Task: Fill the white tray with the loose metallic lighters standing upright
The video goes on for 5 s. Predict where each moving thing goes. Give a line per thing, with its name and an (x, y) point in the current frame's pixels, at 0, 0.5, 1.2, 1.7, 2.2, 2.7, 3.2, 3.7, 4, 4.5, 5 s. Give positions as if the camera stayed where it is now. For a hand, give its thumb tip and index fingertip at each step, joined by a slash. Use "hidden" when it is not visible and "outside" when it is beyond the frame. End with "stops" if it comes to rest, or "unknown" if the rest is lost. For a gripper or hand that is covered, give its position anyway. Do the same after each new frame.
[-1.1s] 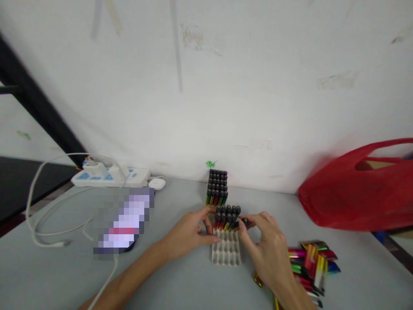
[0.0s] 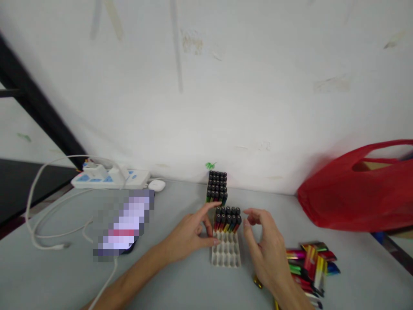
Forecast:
gold and silver lighter: (277, 306) (277, 306) (277, 306) (277, 306) (277, 306) (277, 306) (272, 297) (268, 291) (278, 222) (268, 220) (263, 228)
gold and silver lighter: (257, 281) (257, 281) (257, 281) (257, 281) (249, 253) stops
gold and silver lighter: hidden hidden (264, 229) (264, 229) (254, 226) (251, 220) stops
pile of colorful metallic lighters: (312, 268) (312, 268) (299, 266) (274, 245) (270, 241) (267, 243) (270, 231) stops
left hand: (219, 244)/(219, 205) (220, 245)/(224, 205) (219, 245)/(224, 205) (220, 246)/(225, 204) (220, 245)/(224, 205) (220, 246)/(226, 206) (221, 247)/(226, 207) (222, 246)/(225, 205) (220, 244)/(220, 201) (219, 245)/(218, 208) (220, 247)/(217, 214)
right hand: (247, 223)/(244, 213) (245, 223)/(243, 213) (278, 268)/(291, 236) (256, 252)/(258, 218) (250, 244)/(249, 221) (270, 231)/(263, 221) unknown

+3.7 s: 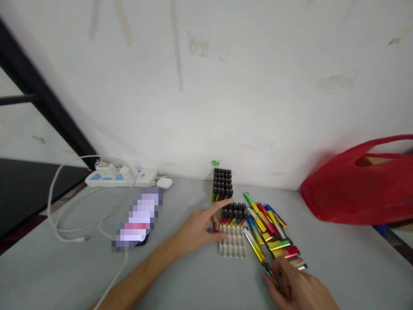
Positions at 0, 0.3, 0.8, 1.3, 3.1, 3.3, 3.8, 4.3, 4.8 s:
gold and silver lighter: (274, 278) (281, 215) (272, 215) (267, 221) (268, 221) (273, 215) (268, 220) (268, 218) (266, 221)
left hand: (228, 239)/(231, 201) (226, 237)/(226, 197) (225, 238)/(224, 203) (227, 239)/(223, 209) (242, 228)/(212, 170) (223, 210)/(216, 200) (229, 230)/(218, 206) (228, 233)/(221, 208) (229, 235)/(222, 209)
right hand: (267, 272)/(273, 279) (265, 211)/(269, 228) (257, 210)/(258, 220) (253, 218)/(253, 223) (264, 207)/(262, 232) (272, 200)/(266, 226) (262, 207)/(268, 235) (263, 204)/(266, 231) (260, 211)/(265, 235)

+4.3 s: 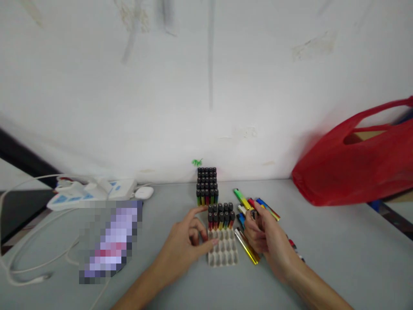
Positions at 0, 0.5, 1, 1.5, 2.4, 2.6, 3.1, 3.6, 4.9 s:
gold and silver lighter: (255, 218) (253, 222) (247, 221) (217, 242) (212, 232) stops
gold and silver lighter: (246, 246) (246, 246) (246, 246) (246, 246) (246, 246) (246, 246) (244, 239) (243, 241) (252, 227)
left hand: (217, 239)/(209, 211) (218, 240)/(211, 212) (219, 247)/(212, 211) (219, 251)/(213, 211) (221, 249)/(213, 211) (220, 238)/(213, 211) (215, 226)/(214, 212) (216, 229)/(213, 211) (220, 238)/(207, 237)
right hand: (250, 202)/(257, 231) (247, 210)/(256, 235) (246, 221)/(233, 217) (219, 251)/(215, 240) (244, 221)/(239, 217) (243, 228)/(244, 233) (242, 235)/(242, 236) (240, 226)/(246, 236) (251, 201)/(243, 226)

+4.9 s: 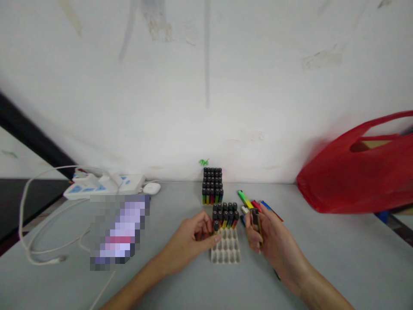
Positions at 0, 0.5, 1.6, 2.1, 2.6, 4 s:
gold and silver lighter: (256, 226) (256, 226) (254, 227) (255, 227) (253, 226) (221, 230)
left hand: (224, 236)/(210, 234) (222, 237)/(211, 239) (222, 238)/(211, 240) (222, 238)/(211, 239) (222, 239)/(211, 240) (219, 243)/(209, 241)
right hand: (256, 201)/(247, 225) (250, 212)/(261, 239) (247, 213)/(258, 241) (250, 212)/(259, 239) (251, 214)/(240, 221) (231, 234)/(227, 219)

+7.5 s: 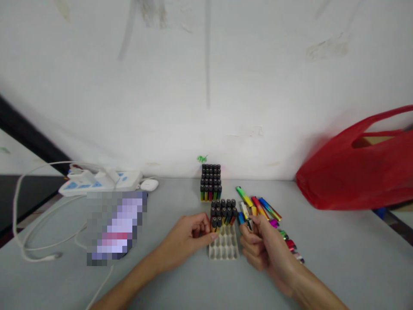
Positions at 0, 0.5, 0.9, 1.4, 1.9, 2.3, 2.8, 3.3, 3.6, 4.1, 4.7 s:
gold and silver lighter: (251, 224) (252, 220) (252, 222) (252, 225) (252, 225) (260, 222) (256, 224) (254, 225) (255, 223) (242, 226) (228, 228)
right hand: (246, 215)/(259, 243) (249, 207)/(259, 238) (246, 210)/(259, 239) (247, 214)/(256, 242) (245, 208)/(250, 239) (259, 200)/(246, 211) (249, 205)/(244, 219) (247, 206)/(248, 218) (251, 204)/(251, 225) unknown

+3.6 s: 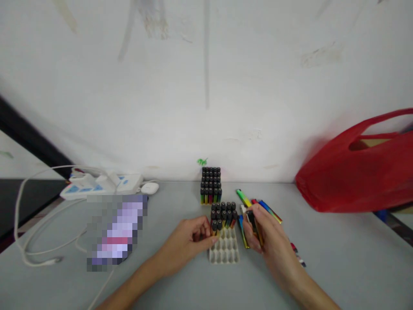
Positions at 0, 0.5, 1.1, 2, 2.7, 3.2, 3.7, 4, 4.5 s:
gold and silver lighter: (255, 226) (242, 229) (228, 231) (225, 229) stops
gold and silver lighter: (243, 210) (243, 210) (243, 210) (243, 210) (267, 206) (244, 232) (245, 231) (243, 232) (245, 239)

